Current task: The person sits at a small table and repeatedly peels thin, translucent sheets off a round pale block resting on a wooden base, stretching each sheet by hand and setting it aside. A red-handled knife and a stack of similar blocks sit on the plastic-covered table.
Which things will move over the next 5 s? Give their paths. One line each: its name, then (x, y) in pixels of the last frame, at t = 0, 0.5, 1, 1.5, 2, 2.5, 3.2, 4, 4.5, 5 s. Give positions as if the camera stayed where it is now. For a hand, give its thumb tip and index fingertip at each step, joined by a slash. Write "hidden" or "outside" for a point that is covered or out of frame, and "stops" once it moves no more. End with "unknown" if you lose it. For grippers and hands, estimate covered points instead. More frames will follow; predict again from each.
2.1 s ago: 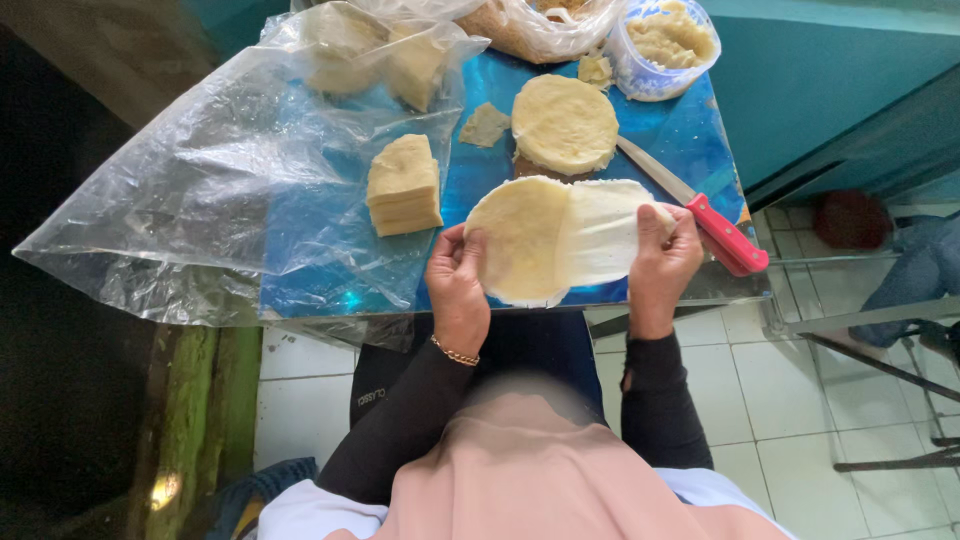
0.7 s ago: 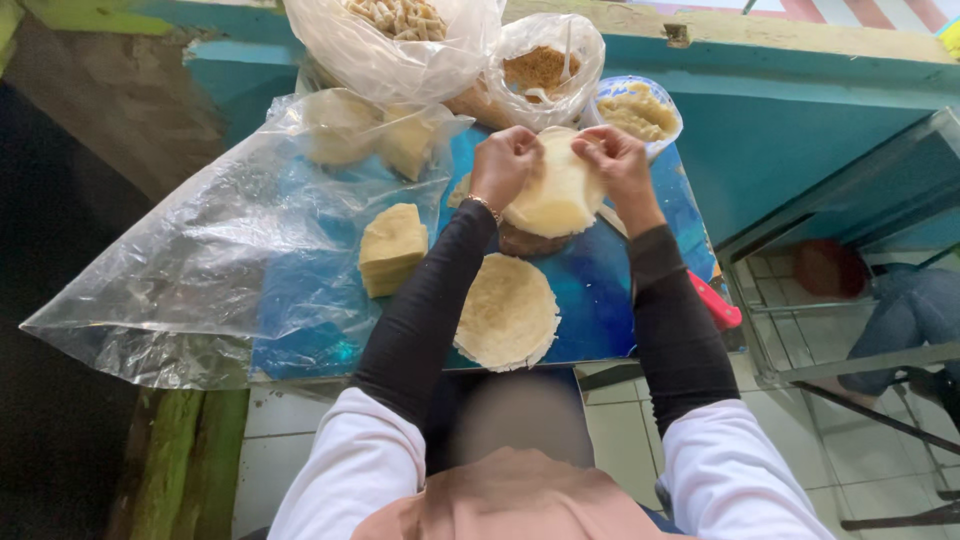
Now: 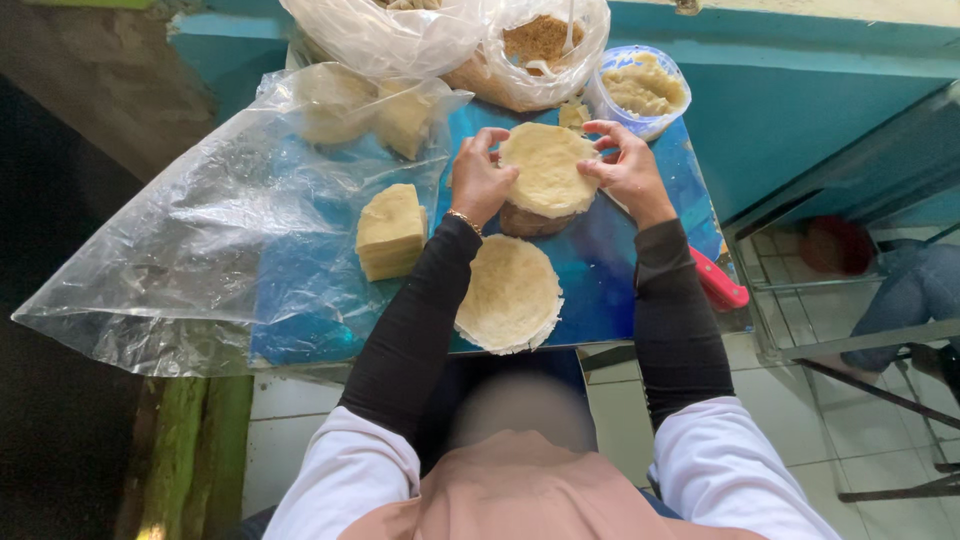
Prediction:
left hand: (514, 166)/(505, 131) (514, 178)/(517, 155) (490, 259)/(493, 248) (486, 372)/(504, 363) (496, 363)/(508, 367) (497, 360)/(507, 360) (497, 355)/(507, 350) (492, 332)/(496, 339) (496, 328)/(495, 328) (495, 332)/(494, 324)
right hand: (580, 168)/(586, 129) (585, 166)/(590, 146) (535, 297)/(538, 283) (519, 354)/(504, 341) (516, 360)/(520, 347) (510, 347)/(511, 338) (498, 349)/(504, 335) (515, 331)/(515, 327) (517, 315)/(527, 308) (499, 348)/(510, 309)

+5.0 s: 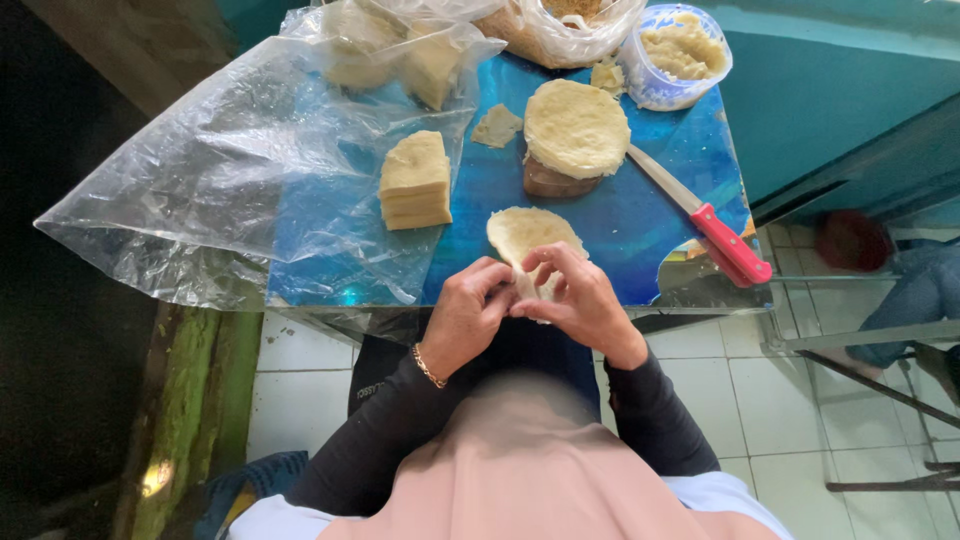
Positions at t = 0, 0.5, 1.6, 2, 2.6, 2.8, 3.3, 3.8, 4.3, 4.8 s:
stack of round pastry wrappers: (535, 251) (541, 248) (550, 252) (561, 277) (555, 277) (548, 287) (544, 299) (562, 300) (553, 292) (555, 254)
left hand: (515, 287)/(514, 279) (532, 273)/(534, 267) (552, 253)/(544, 245) (550, 258)/(544, 252) (552, 269)/(544, 255) (540, 270)/(538, 250) (538, 262)/(540, 262) (552, 267)/(551, 262) (535, 245)/(541, 244) (521, 215)/(530, 217)
right hand: (518, 303)/(531, 264) (535, 278)/(545, 253) (534, 275)/(559, 249) (576, 260)/(590, 268) (558, 263)/(567, 246) (564, 259)/(572, 255) (575, 263)/(584, 261) (569, 258)/(585, 244) (569, 248)/(588, 243) (562, 248)/(573, 217)

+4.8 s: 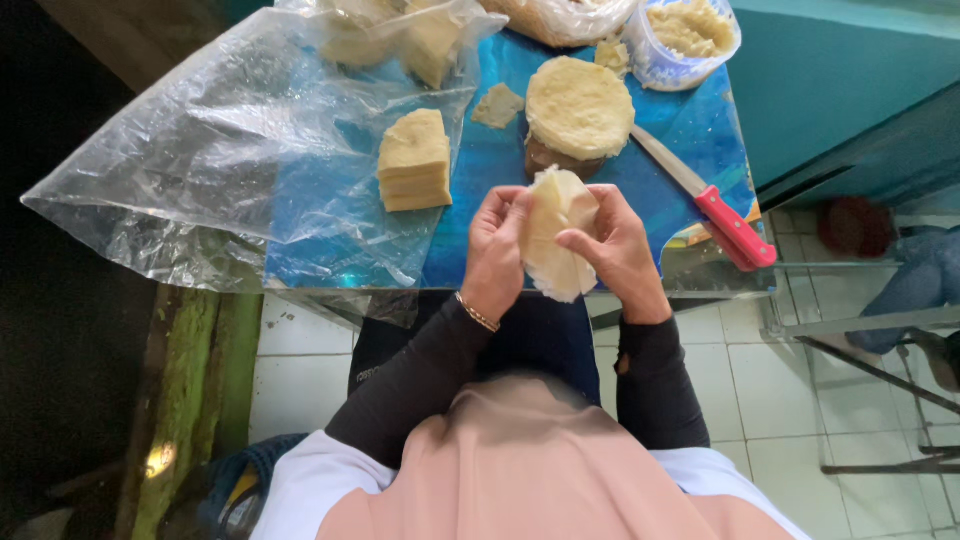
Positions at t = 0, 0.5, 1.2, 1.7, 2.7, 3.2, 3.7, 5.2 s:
stack of round pastry wrappers: (557, 235) (527, 234) (521, 239) (515, 244) (514, 240) (555, 252) (617, 273) (590, 261)
left hand: (522, 195)/(532, 198) (536, 252)/(499, 202) (489, 266)/(476, 186) (546, 231)/(539, 151) (563, 225)/(555, 215) (567, 234)/(557, 215) (538, 232)/(542, 232) (557, 227)/(547, 222)
right hand: (564, 230)/(575, 198) (542, 227)/(556, 213) (539, 193)/(559, 175) (552, 203)/(562, 175) (544, 263)/(575, 250) (558, 239)/(561, 223) (639, 265)/(643, 228) (601, 231)/(608, 222)

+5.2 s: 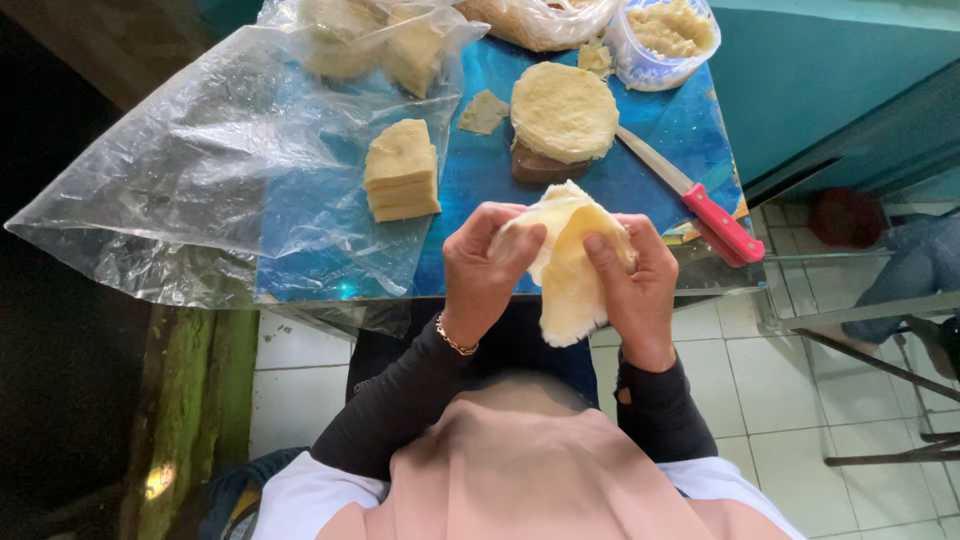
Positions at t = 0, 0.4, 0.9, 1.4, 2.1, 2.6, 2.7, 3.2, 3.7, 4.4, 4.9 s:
stack of round pastry wrappers: (578, 264) (566, 265) (556, 265) (559, 273) (556, 286) (547, 287) (553, 285) (558, 284) (546, 274) (543, 243) (546, 235)
thin round pastry sheet: (533, 243) (540, 244) (537, 259) (533, 275) (529, 276) (529, 286) (527, 285) (539, 281) (524, 282) (526, 243) (528, 240)
left hand: (543, 232)/(533, 227) (559, 232)/(548, 221) (549, 238)/(544, 225) (551, 235)/(545, 236) (549, 255)/(541, 255) (554, 258)/(536, 266) (551, 254)/(539, 265) (552, 252)/(548, 261) (526, 256)/(522, 262) (550, 227)/(543, 223) (500, 221)/(500, 230)
right hand: (588, 234)/(594, 225) (572, 250)/(588, 230) (575, 239)/(588, 226) (567, 246)/(577, 232) (563, 257)/(565, 241) (566, 255)/(565, 245) (568, 252)/(567, 242) (566, 251)/(567, 239) (556, 252)/(558, 239) (565, 223)/(571, 212) (581, 205)/(581, 203)

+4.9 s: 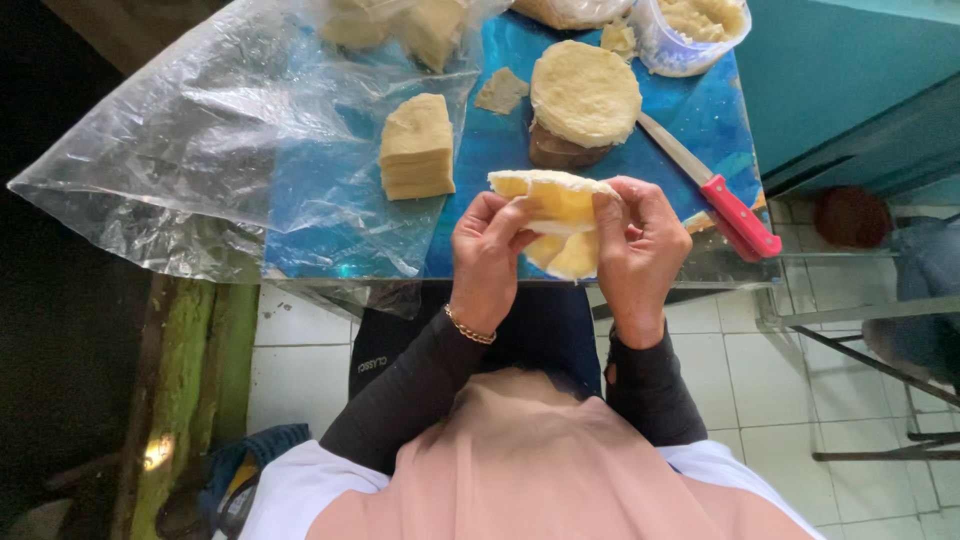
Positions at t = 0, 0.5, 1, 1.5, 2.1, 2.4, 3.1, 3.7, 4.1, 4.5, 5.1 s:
stack of round pastry wrappers: (566, 220) (568, 202) (599, 222) (545, 215) stops
thin round pastry sheet: (547, 225) (524, 211) (466, 202) (512, 194) (600, 255) (595, 215) (586, 91) stops
left hand: (518, 204)/(518, 213) (483, 200)/(479, 205) (454, 181)/(452, 185) (528, 151)/(528, 141) (560, 234)/(561, 232) (576, 225)/(566, 215) (545, 67)/(543, 45) (552, 86)/(538, 31) (555, 93)/(550, 44) (558, 112)/(561, 95) (519, 252)/(519, 235)
right hand: (606, 190)/(605, 188) (622, 176)/(623, 177) (631, 169)/(625, 166) (592, 160)/(590, 141) (631, 208)/(619, 204) (638, 204)/(638, 200) (613, 48)/(612, 48) (622, 66)/(629, 44) (634, 82)/(638, 62) (622, 140)/(623, 123) (579, 208)/(570, 193)

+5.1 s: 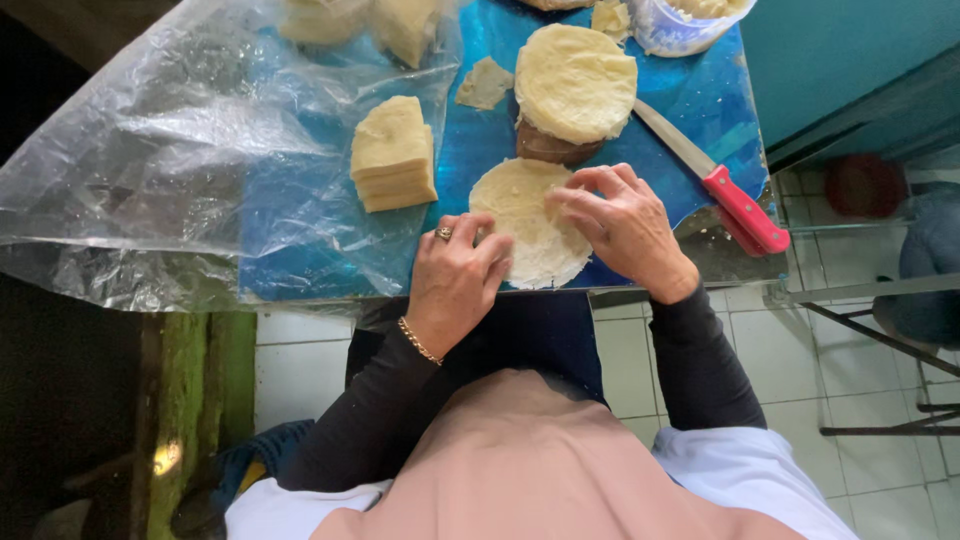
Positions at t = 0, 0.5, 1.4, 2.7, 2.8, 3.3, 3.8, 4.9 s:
stack of round pastry wrappers: (531, 222) (531, 222) (535, 225) (540, 225) (540, 228) (540, 226) (541, 234) (564, 215)
left hand: (506, 264)/(505, 247) (557, 233)/(556, 201) (559, 191)/(557, 185) (532, 238)/(542, 225) (528, 225)/(530, 211) (511, 197)/(512, 184) (522, 191)/(512, 191) (498, 188)/(489, 193)
right hand: (568, 216)/(558, 200) (581, 199)/(583, 187) (578, 185)/(587, 168) (580, 174)/(571, 186) (578, 181)/(568, 189) (582, 202)/(573, 193) (574, 214)/(571, 203) (601, 198)/(600, 190)

